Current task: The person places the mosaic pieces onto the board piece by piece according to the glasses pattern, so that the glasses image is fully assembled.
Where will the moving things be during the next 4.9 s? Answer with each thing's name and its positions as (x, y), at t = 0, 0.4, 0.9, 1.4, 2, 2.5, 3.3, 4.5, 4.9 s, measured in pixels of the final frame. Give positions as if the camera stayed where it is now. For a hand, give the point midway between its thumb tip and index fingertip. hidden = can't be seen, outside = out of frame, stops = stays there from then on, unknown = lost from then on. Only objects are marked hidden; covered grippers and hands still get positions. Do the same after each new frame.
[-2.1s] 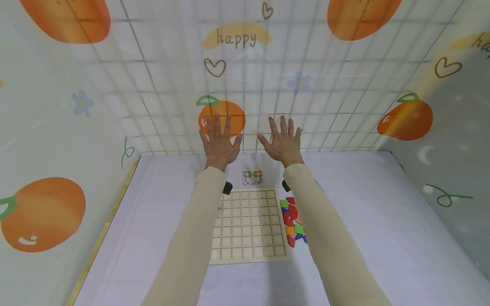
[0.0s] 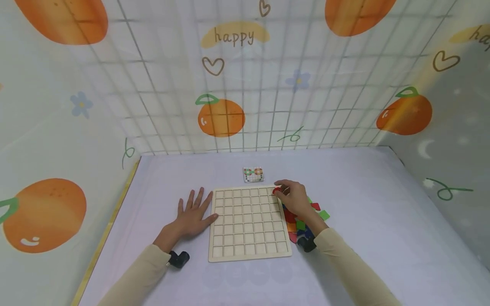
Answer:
orange square tile: hidden hidden hidden hidden hidden (301, 204) (264, 200) stops
right hand: (273, 190) (273, 192) (272, 199) (277, 197) (293, 204) (295, 204) (262, 203) (287, 203) (288, 208)

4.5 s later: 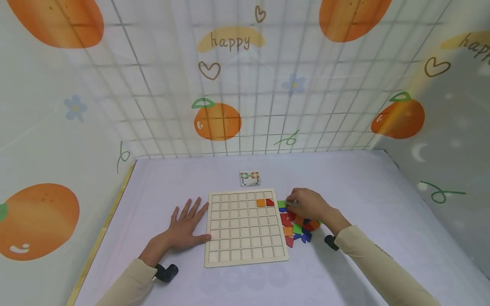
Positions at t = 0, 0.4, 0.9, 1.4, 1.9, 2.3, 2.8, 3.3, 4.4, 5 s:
red quarter-circle tile: (291, 209) (290, 210) (276, 198) (251, 199) (252, 204) stops
orange square tile: (288, 231) (288, 231) (288, 231) (288, 231) (288, 231) (288, 231) (288, 231) (288, 231) (290, 230) (257, 215)
right hand: (283, 207) (284, 212) (273, 199) (249, 199) (248, 204) (255, 204) (285, 230) (286, 239) (287, 232) (257, 217)

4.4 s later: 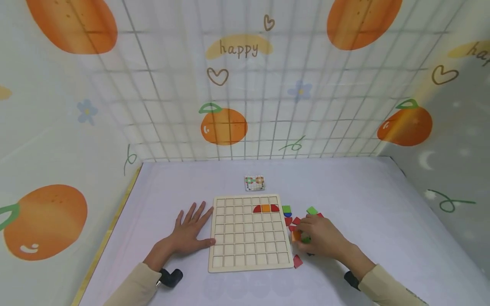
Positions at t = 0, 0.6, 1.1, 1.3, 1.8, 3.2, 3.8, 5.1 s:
orange square tile: (296, 235) (262, 220) (259, 220) (259, 219) (260, 217) (258, 226) stops
right hand: (293, 238) (263, 221) (258, 222) (259, 220) (257, 219) (256, 226) (255, 213) (260, 228)

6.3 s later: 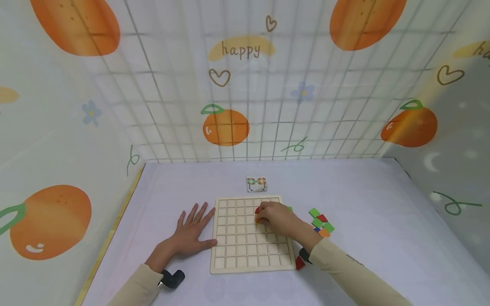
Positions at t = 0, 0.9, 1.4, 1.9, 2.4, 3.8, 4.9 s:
red quarter-circle tile: (322, 218) (322, 218) (322, 218) (323, 222) (283, 219) (262, 236) (260, 226)
right hand: (257, 222) (313, 214) (319, 217) (317, 223) (281, 216) (258, 239) (257, 228)

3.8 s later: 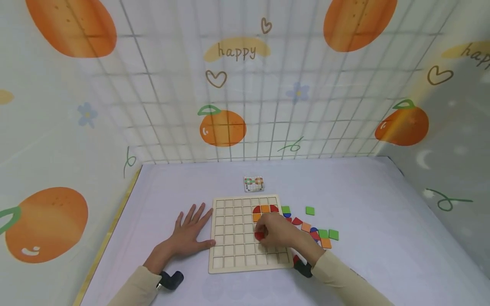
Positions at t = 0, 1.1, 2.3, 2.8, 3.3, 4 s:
red quarter-circle tile: (260, 235) (257, 226) stops
orange square tile: (306, 227) (306, 227) (306, 227) (306, 225) (305, 224) (275, 210)
right hand: (255, 238) (255, 227) (299, 229) (288, 222) (298, 224) (272, 215)

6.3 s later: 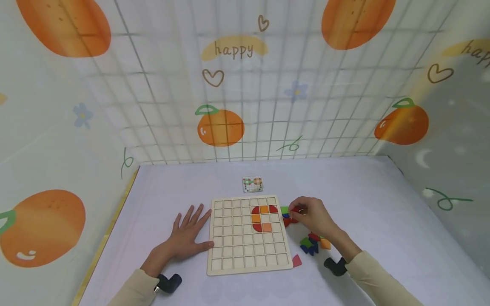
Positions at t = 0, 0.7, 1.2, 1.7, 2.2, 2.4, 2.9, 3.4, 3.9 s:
red quarter-circle tile: (294, 216) (282, 211) (279, 225) stops
right hand: (287, 212) (280, 209) (277, 223) (272, 227) (279, 225) (286, 229) (297, 248) (306, 253) (307, 235)

